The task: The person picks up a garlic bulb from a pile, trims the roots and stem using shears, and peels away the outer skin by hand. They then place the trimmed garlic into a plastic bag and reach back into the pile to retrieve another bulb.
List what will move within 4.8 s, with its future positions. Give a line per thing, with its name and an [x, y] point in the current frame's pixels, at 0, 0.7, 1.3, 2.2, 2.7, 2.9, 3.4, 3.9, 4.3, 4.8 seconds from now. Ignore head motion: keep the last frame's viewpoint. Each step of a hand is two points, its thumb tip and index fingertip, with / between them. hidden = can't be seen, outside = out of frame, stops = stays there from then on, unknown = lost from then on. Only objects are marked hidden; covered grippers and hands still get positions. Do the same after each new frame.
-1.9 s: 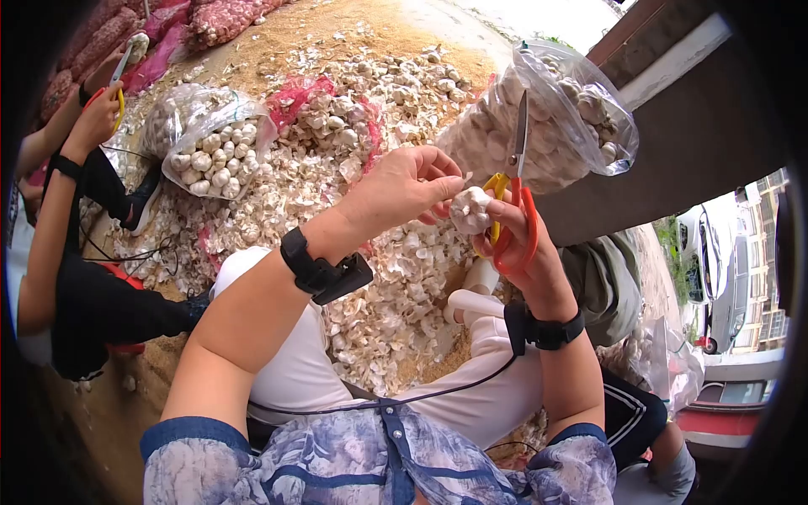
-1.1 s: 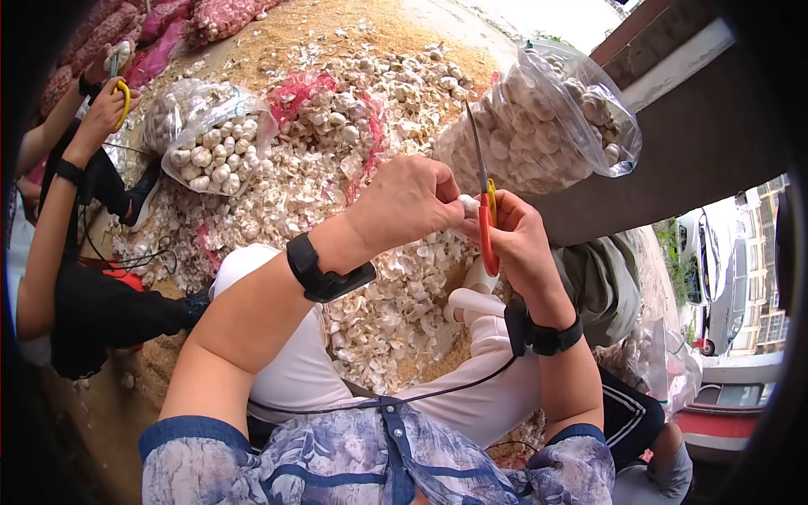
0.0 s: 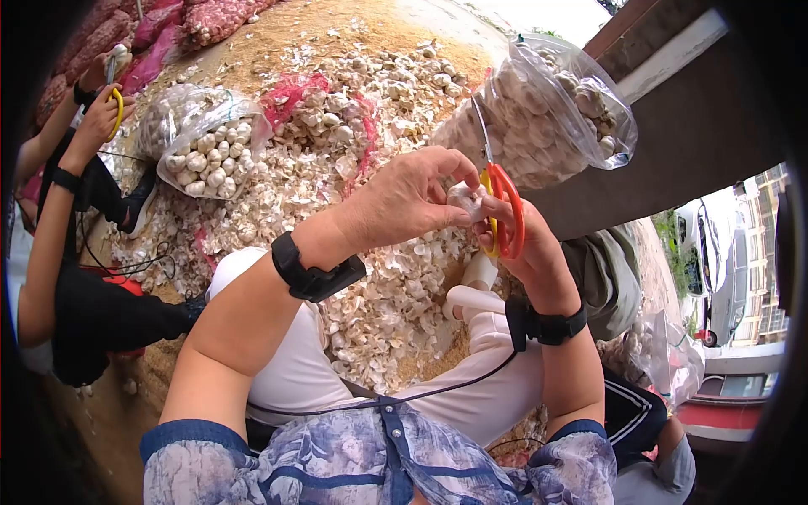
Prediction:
red and yellow shears: [494, 179] [520, 175] [508, 176] [493, 183] [496, 181] [498, 180] [498, 181] [487, 185] [507, 176] [487, 182]
small garlic bulb: [466, 203] [490, 179] [474, 194] [467, 205] [474, 212] [471, 203] [471, 201] [470, 205] [475, 192] [466, 203]
left hand: [464, 218]/[474, 191] [455, 212]/[453, 209] [462, 190]/[455, 183] [455, 200]/[452, 193] [460, 203]/[459, 194] [455, 193]/[456, 189] [460, 187]/[462, 182] [459, 191]/[458, 184] [435, 163]/[432, 154] [450, 194]/[452, 185]
right hand: [491, 197]/[476, 199] [513, 181]/[495, 177] [482, 202]/[478, 185] [475, 204]/[472, 189] [486, 194]/[472, 197] [484, 195]/[473, 195] [484, 202]/[476, 196] [462, 213]/[471, 201] [486, 202]/[483, 190] [470, 213]/[471, 194]

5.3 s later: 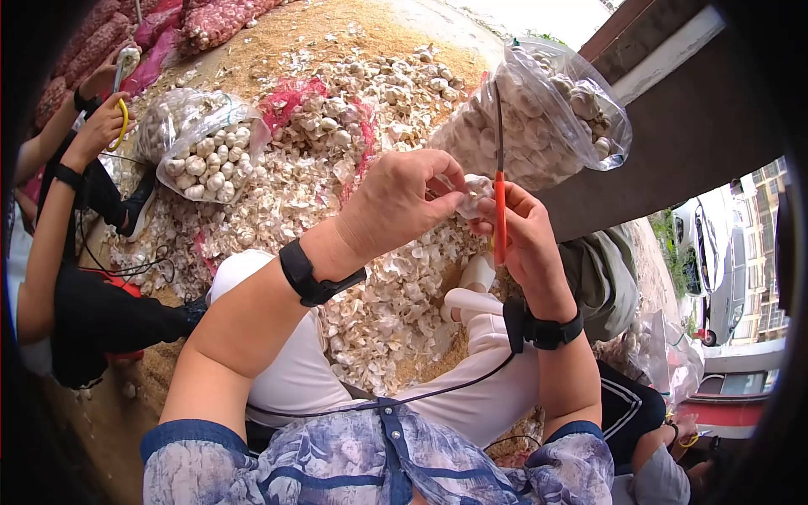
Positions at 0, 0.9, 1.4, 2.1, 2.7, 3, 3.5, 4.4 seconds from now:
red and yellow shears: [500, 179] [488, 184] [479, 189] [476, 194] [488, 192] [494, 191] [521, 169] [535, 178]
small garlic bulb: [475, 196] [465, 202] [462, 209] [458, 208] [466, 203] [465, 213] [484, 186] [447, 152]
left hand: [455, 194]/[459, 184] [452, 172]/[442, 170] [454, 196]/[452, 186] [452, 203]/[448, 194] [470, 198]/[460, 196] [462, 194]/[456, 195] [460, 195]/[461, 179] [457, 117]/[461, 149]
right hand: [486, 199]/[478, 191] [473, 212]/[476, 196] [470, 214]/[487, 183] [462, 219]/[473, 198] [474, 220]/[474, 202] [476, 219]/[474, 198] [511, 185]/[493, 183] [510, 190]/[501, 192]

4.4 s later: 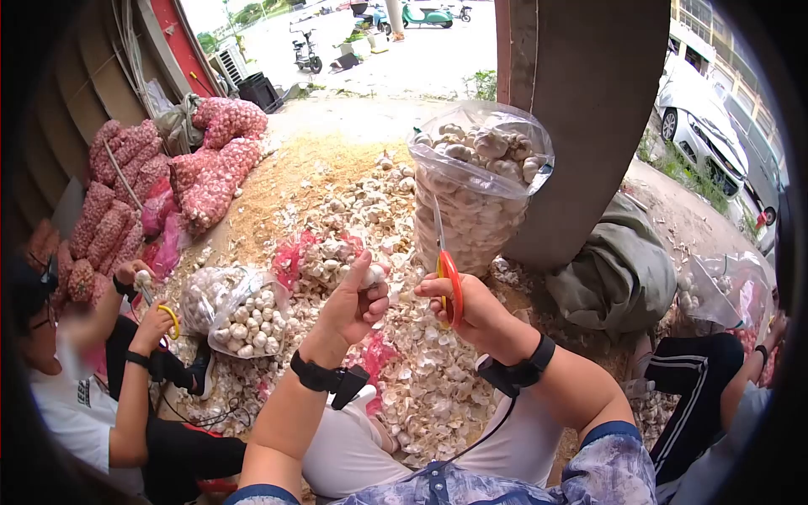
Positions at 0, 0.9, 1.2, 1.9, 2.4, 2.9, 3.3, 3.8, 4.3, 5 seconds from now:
red and yellow shears: [444, 258] [467, 256] [469, 263] [415, 253] [416, 269] [416, 266] [420, 266] [406, 258] [407, 266] [404, 268]
red mesh sack: [322, 268] [322, 268] [322, 268] [322, 268] [322, 268] [322, 268] [338, 265] [312, 295] [325, 285] [325, 285]
left hand: [363, 250]/[383, 267] [448, 138]/[440, 142] [318, 217]/[313, 216] [329, 330]/[329, 317] [347, 347]/[346, 333] [323, 265]/[324, 243] [359, 262]/[360, 248] [342, 308]/[333, 313] [342, 290]/[327, 270] [314, 292]/[314, 292]
right hand: [424, 280]/[425, 283] [444, 273]/[439, 277] [447, 274]/[444, 277] [416, 264]/[412, 268] [418, 281]/[414, 285] [416, 282]/[414, 286] [417, 280]/[418, 281] [405, 277]/[403, 281] [407, 283]/[406, 287] [399, 284]/[402, 288]

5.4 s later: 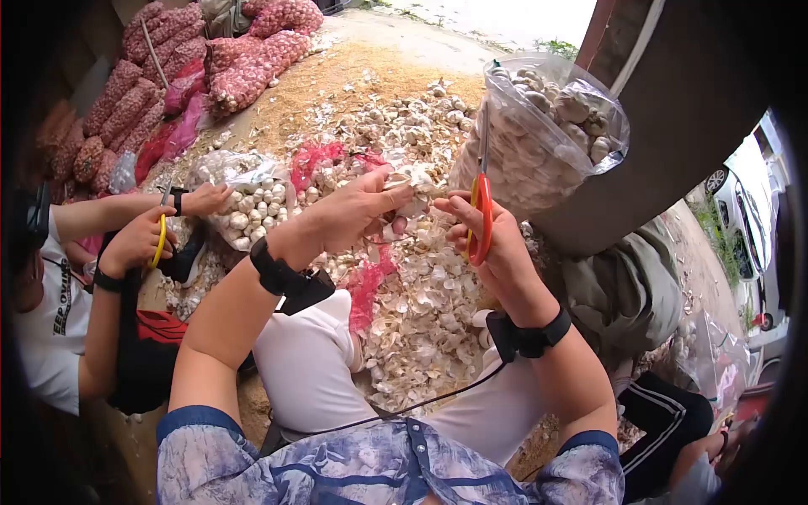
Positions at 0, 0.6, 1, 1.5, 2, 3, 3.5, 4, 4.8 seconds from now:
red and yellow shears: [481, 184] [493, 198] [492, 191] [510, 188] [497, 211] [467, 229] [464, 232] [485, 215] [494, 199]
large garlic bulb: [401, 192] [444, 220] [437, 232] [449, 221] [409, 195] [412, 202] [417, 203] [440, 222] [448, 218]
left hand: [410, 190]/[416, 188] [461, 217]/[463, 211] [442, 194]/[442, 212] [466, 218]/[470, 207] [405, 171]/[421, 197] [389, 151]/[424, 207] [399, 157]/[421, 209] [435, 180]/[446, 217] [445, 218]/[452, 199]
right hand: [460, 197]/[452, 197] [468, 220]/[471, 220] [468, 219]/[470, 215] [488, 210]/[486, 202] [477, 226]/[483, 232] [449, 260]/[477, 225] [445, 251]/[471, 242] [460, 218]/[462, 240] [474, 201]/[469, 216]

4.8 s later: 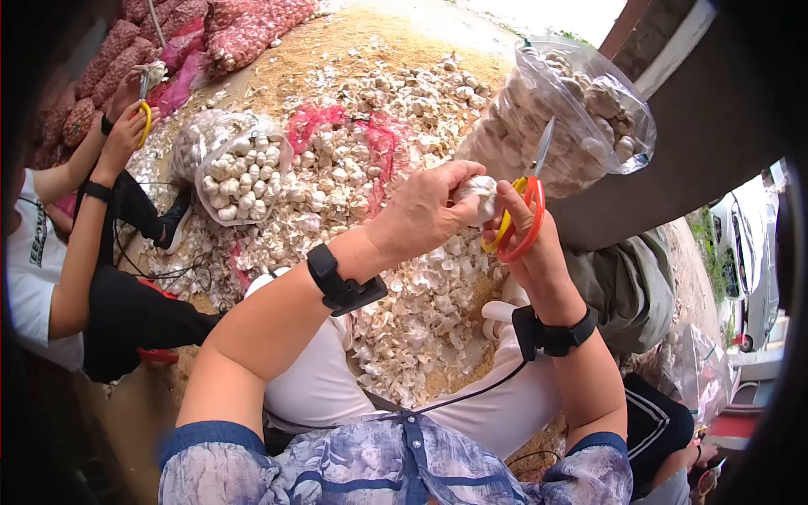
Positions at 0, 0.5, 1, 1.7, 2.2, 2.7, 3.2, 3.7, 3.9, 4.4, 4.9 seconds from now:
red and yellow shears: [529, 186] [522, 176] [519, 175] [526, 178] [520, 182] [516, 178] [529, 172] [508, 184] [515, 181] [532, 175] [522, 173]
large garlic bulb: [476, 199] [471, 189] [472, 192] [488, 192] [481, 203] [481, 197] [491, 200] [481, 207] [482, 200] [490, 192] [477, 183]
left hand: [473, 199]/[481, 178] [457, 191]/[451, 181] [430, 169]/[420, 169] [473, 175]/[478, 178] [466, 181]/[470, 184] [468, 167]/[462, 169] [468, 162]/[458, 150] [478, 199]/[474, 189] [470, 183]/[464, 178] [450, 223]/[459, 217] [475, 170]/[477, 164]
right hand: [508, 185]/[498, 200] [497, 174]/[493, 191] [500, 177]/[489, 187] [518, 175]/[498, 184] [515, 184]/[491, 192] [498, 191]/[477, 188] [519, 186]/[492, 183] [484, 217]/[485, 199] [489, 213]/[486, 195] [513, 205]/[490, 187] [504, 193]/[493, 185]

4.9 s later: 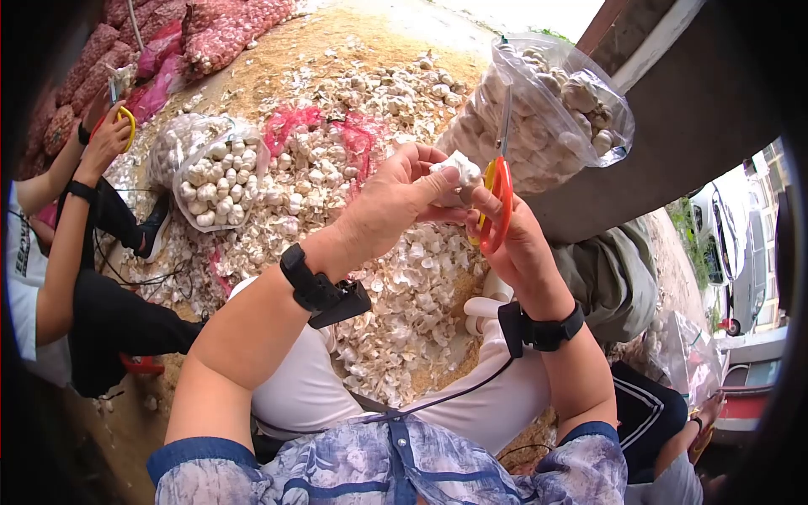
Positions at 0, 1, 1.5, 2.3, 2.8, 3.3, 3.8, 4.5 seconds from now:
red and yellow shears: [500, 168] [505, 180] [523, 195] [458, 223] [486, 209] [457, 202] [437, 197] [477, 221]
large garlic bulb: [454, 179] [465, 189] [465, 183] [604, 129] hidden hidden hidden hidden
garlic bulb with stem: hidden hidden hidden hidden hidden [291, 196] [318, 199] [405, 156]
left hand: [453, 166]/[455, 161] [470, 184]/[470, 160] [463, 152]/[480, 174] [594, 122]/[610, 107] [318, 104]/[316, 99] [293, 211]/[298, 190] [324, 214]/[320, 191] [430, 175]/[414, 138]
right hand: [482, 189]/[471, 181] [495, 185]/[476, 193] [498, 203]/[496, 211] [442, 235]/[437, 240] [467, 226]/[465, 234] [443, 213]/[443, 223] [423, 213]/[423, 219] [448, 272]/[480, 213]

